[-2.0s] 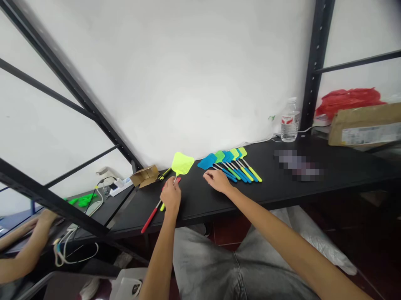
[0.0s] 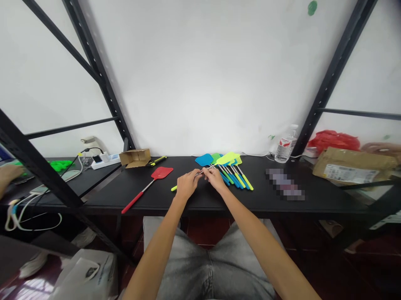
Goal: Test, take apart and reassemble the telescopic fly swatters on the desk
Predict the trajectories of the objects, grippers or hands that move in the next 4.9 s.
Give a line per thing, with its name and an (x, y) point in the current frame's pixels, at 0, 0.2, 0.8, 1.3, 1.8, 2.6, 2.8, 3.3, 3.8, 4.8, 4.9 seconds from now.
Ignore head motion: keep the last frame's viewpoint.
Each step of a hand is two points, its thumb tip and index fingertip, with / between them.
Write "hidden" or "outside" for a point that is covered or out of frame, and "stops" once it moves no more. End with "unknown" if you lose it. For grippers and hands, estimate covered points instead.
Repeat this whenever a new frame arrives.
neon yellow telescopic fly swatter: (209, 168) (207, 169) (211, 168) (207, 170) (204, 170) (219, 165) (219, 166) (219, 163) (222, 163) (208, 168) (209, 167)
left hand: (200, 175)/(200, 173) (198, 174)/(199, 173) (199, 176)/(198, 174) (197, 176)/(197, 175) (187, 179)/(188, 178) (188, 181)/(189, 178) (189, 181)/(190, 178) (189, 179)/(190, 177) (182, 179)/(183, 177) (159, 175)/(161, 175) (158, 175)/(161, 175)
right hand: (203, 168)/(202, 177) (208, 164)/(204, 170) (204, 168)/(202, 173) (210, 163)/(206, 169) (219, 159)/(214, 166) (197, 172)/(195, 174) (195, 174)/(193, 176) (202, 167)/(201, 172) (219, 160)/(216, 165) (226, 158)/(220, 165) (225, 159)/(219, 165)

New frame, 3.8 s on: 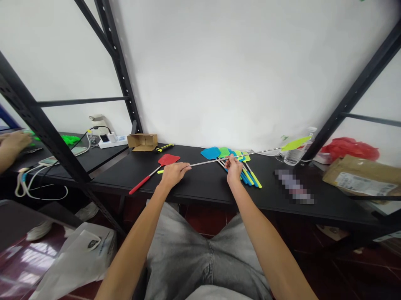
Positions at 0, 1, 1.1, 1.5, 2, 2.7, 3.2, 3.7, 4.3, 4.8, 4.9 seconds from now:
neon yellow telescopic fly swatter: (235, 157) (220, 159) (220, 159) (221, 159) (233, 159) (237, 158) (249, 147) (234, 155) (230, 154) (225, 158) (223, 159)
left hand: (190, 168)/(190, 166) (168, 162)/(169, 162) (166, 161)/(169, 161) (167, 162)/(169, 161) (181, 168)/(178, 167) (188, 171)/(184, 170) (211, 168)/(208, 168) (196, 169)/(192, 170) (203, 169)/(200, 170) stops
right hand: (231, 153)/(226, 158) (238, 153)/(230, 158) (236, 153)/(229, 158) (236, 154)/(229, 159) (239, 153)/(232, 159) (232, 153)/(226, 160) (216, 159)/(212, 164) (229, 154)/(223, 158) (210, 160)/(205, 163) (226, 154)/(223, 158) (221, 156)/(218, 160)

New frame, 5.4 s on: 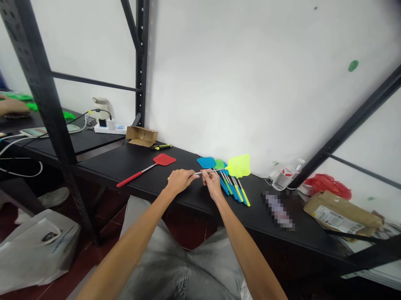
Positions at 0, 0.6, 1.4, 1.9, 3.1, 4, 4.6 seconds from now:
neon yellow telescopic fly swatter: (216, 170) (217, 168) (201, 163) (201, 164) (213, 168) (214, 171) (214, 171)
red telescopic fly swatter: (150, 167) (150, 167) (150, 167) (150, 167) (150, 167) (162, 168) (213, 168)
left hand: (199, 176)/(192, 177) (199, 175)/(192, 178) (195, 170)/(191, 176) (195, 170)/(190, 176) (195, 176)/(195, 178) (166, 165)/(166, 165) (212, 169)/(214, 166)
right hand: (204, 171)/(201, 172) (234, 164)/(227, 166) (205, 160)/(204, 161) (203, 160)/(200, 162) (211, 165)/(213, 166) (208, 174)/(203, 172) (214, 167)/(209, 172)

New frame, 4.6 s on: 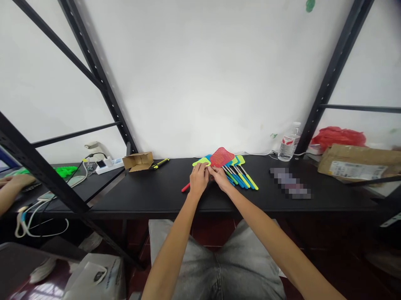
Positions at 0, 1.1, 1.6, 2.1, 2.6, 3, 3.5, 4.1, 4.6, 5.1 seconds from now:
red telescopic fly swatter: (209, 167) (210, 168) (215, 168) (215, 168) (217, 166) (219, 165) (228, 162) (228, 162) (230, 161) (220, 165)
left hand: (208, 169)/(210, 165) (198, 175)/(198, 173) (200, 176)/(200, 174) (201, 176)/(201, 174) (198, 174)/(198, 173) (193, 173)/(193, 172) (198, 175)/(198, 174) (200, 175)/(200, 174) (192, 174)/(191, 173) (176, 179)/(175, 177)
right hand: (209, 166)/(207, 172) (220, 159)/(219, 163) (207, 168)/(205, 171) (207, 167)/(205, 173) (220, 159)/(216, 166) (234, 157)/(226, 163) (209, 168)/(207, 171) (208, 167)/(208, 174) (221, 160)/(218, 167) (223, 158)/(218, 165)

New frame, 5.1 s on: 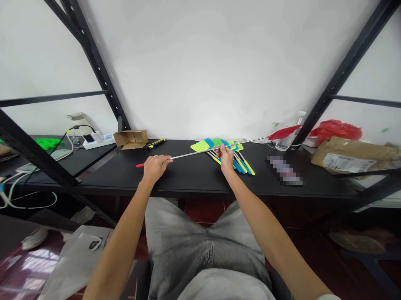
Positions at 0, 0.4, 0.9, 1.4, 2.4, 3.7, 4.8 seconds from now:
red telescopic fly swatter: (219, 148) (225, 147) (231, 145) (228, 144) (237, 142) (236, 143) (230, 147)
left hand: (173, 160)/(171, 158) (172, 161)/(170, 159) (173, 161)/(172, 159) (176, 162)/(176, 159) (194, 160)/(193, 160) (195, 161)/(194, 161) (194, 161)/(192, 162)
right hand: (224, 141)/(217, 149) (229, 141)/(222, 148) (221, 143)/(217, 148) (213, 146)/(211, 151) (218, 145)/(211, 148) (205, 151)/(198, 153) (233, 140)/(226, 149)

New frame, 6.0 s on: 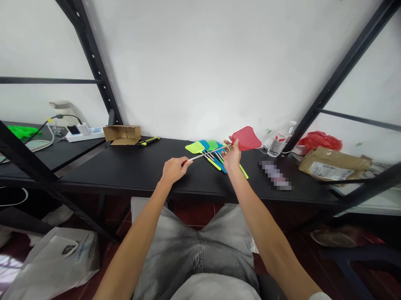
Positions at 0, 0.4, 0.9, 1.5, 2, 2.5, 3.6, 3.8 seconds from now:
red telescopic fly swatter: (217, 150) (212, 150) (201, 153) (201, 150) (207, 152) (195, 153) (191, 153) (189, 154)
bunch of blue, green and yellow fly swatters: (224, 159) (224, 159) (224, 159) (224, 159) (224, 159) (224, 159) (216, 156) (209, 156)
left hand: (191, 161)/(188, 164) (190, 161)/(188, 163) (189, 160)/(187, 163) (189, 160)/(189, 164) (193, 165)/(191, 167) (194, 166)/(190, 172) (197, 168)/(195, 158) (197, 169)/(195, 158)
right hand: (238, 138)/(229, 137) (227, 139)/(218, 141) (205, 146)/(197, 148) (190, 154)/(185, 155) (197, 152)/(196, 156) (193, 158)/(192, 160) (214, 158)/(219, 154) (203, 159)/(210, 154)

